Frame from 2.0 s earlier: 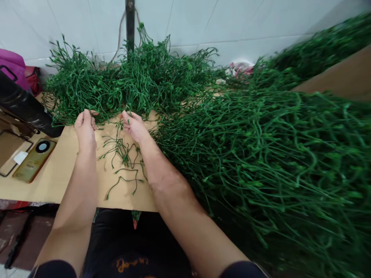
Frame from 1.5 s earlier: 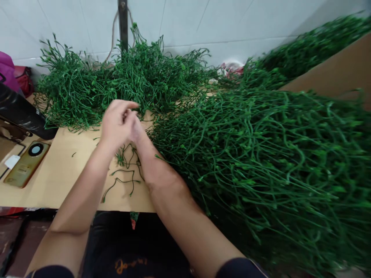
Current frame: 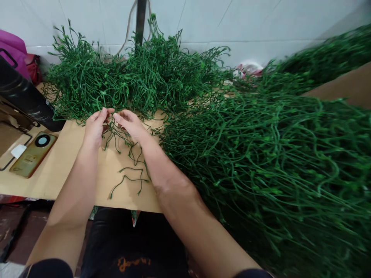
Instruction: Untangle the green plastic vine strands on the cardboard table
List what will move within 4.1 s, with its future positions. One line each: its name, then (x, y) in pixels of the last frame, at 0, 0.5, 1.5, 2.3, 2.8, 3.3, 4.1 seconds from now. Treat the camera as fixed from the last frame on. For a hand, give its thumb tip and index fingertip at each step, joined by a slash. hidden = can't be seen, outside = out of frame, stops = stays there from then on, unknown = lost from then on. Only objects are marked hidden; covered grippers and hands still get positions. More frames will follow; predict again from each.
green plastic vine sprig: (114, 131) (122, 128) (128, 128) (133, 128) (133, 126) (133, 127) (128, 127)
left hand: (107, 105)/(114, 112) (129, 129)/(128, 127) (121, 121)/(122, 128) (133, 124)/(121, 132) (91, 108)/(85, 128) (133, 131)/(127, 131) (122, 121)/(119, 127)
right hand: (110, 116)/(118, 120) (116, 116)/(122, 112) (125, 105)/(124, 109) (135, 110)/(134, 111) (141, 107)/(142, 112) (130, 107)/(133, 112) (137, 99)/(132, 108)

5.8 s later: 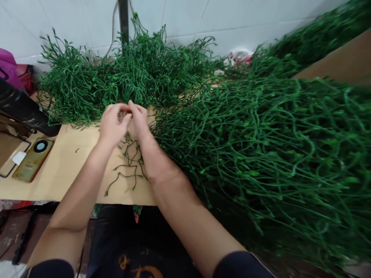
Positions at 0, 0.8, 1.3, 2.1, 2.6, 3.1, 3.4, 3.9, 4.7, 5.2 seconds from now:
green plastic vine sprig: (124, 134) (110, 129) (109, 132) (121, 129) (116, 129) (115, 132) (116, 132) (119, 128) (117, 126) (115, 123)
left hand: (132, 118)/(132, 113) (105, 119)/(103, 119) (109, 120)/(107, 123) (121, 124)/(112, 137) (102, 117)/(103, 124) (118, 121)/(114, 128) (114, 117)/(111, 131) (118, 123)/(114, 132) (111, 120)/(109, 125) (118, 125)/(116, 135)

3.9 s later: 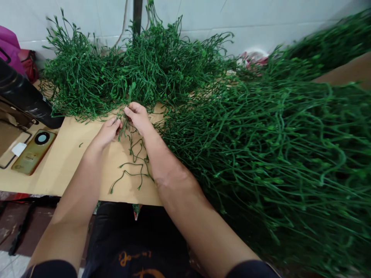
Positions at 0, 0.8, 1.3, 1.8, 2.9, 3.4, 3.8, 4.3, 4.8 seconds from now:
green plastic vine sprig: (125, 124) (123, 121) (122, 118) (144, 137) hidden hidden hidden hidden hidden
short green vine piece: hidden hidden hidden hidden hidden hidden (122, 97) (79, 112) (50, 206)
left hand: (125, 118)/(120, 127) (118, 114)/(115, 119) (125, 120)/(122, 130) (149, 134)/(135, 145) (120, 113)/(111, 122) (246, 142)/(242, 116) (126, 105)/(120, 95) (83, 98)/(82, 95) (44, 201)/(50, 198)

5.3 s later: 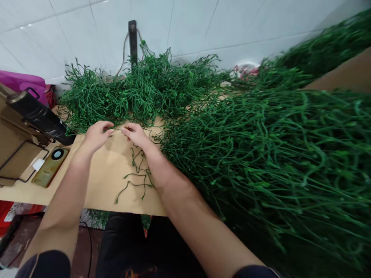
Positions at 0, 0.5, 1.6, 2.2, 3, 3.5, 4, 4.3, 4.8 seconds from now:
green plastic vine sprig with long strands: hidden hidden hidden hidden (117, 120) (70, 93) (129, 164) (134, 188) (134, 188)
left hand: (112, 131)/(111, 127) (90, 95)/(90, 97) (105, 123)/(101, 108) (104, 121)/(92, 109) (108, 117)/(108, 116) (83, 88)/(81, 95) (122, 157)/(119, 162) (114, 133)/(110, 136) (99, 118)/(92, 117)
right hand: (119, 129)/(124, 133) (122, 123)/(125, 129) (126, 114)/(123, 119) (146, 94)/(136, 114) unknown

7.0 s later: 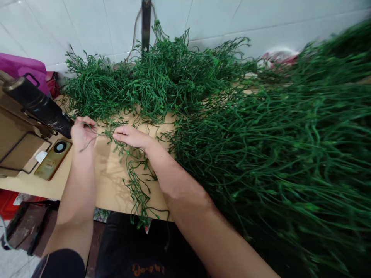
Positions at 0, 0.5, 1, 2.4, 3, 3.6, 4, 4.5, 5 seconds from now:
left hand: (75, 118)/(74, 122) (85, 99)/(89, 106) (128, 118)/(129, 114) (139, 97)/(135, 90) (125, 113)/(123, 114) (114, 91)/(113, 103) (112, 83)/(112, 94) (38, 36)/(51, 40) (163, 101)/(161, 93)
right hand: (114, 135)/(122, 139) (118, 129)/(129, 132) (123, 124)/(127, 128) (128, 119)/(132, 125) (129, 117)/(132, 119) (135, 112)/(138, 107) (131, 114)/(135, 117) (131, 117)/(137, 120) (138, 106)/(136, 113)

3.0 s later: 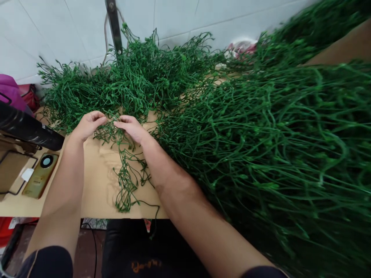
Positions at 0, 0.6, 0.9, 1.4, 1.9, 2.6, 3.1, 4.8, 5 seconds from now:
left hand: (108, 119)/(105, 121) (91, 101)/(92, 112) (89, 93)/(90, 103) (1, 56)/(15, 60) (138, 105)/(136, 97) (111, 126)/(104, 112) (107, 126)/(110, 129) (116, 122)/(118, 121) (113, 121)/(114, 122)
right hand: (112, 123)/(115, 124) (117, 118)/(119, 112) (114, 119)/(118, 122) (114, 123)/(121, 125) (119, 112)/(118, 118) (118, 111)/(117, 117) (122, 116)/(124, 110) (179, 14)/(192, 29) (124, 106)/(124, 97)

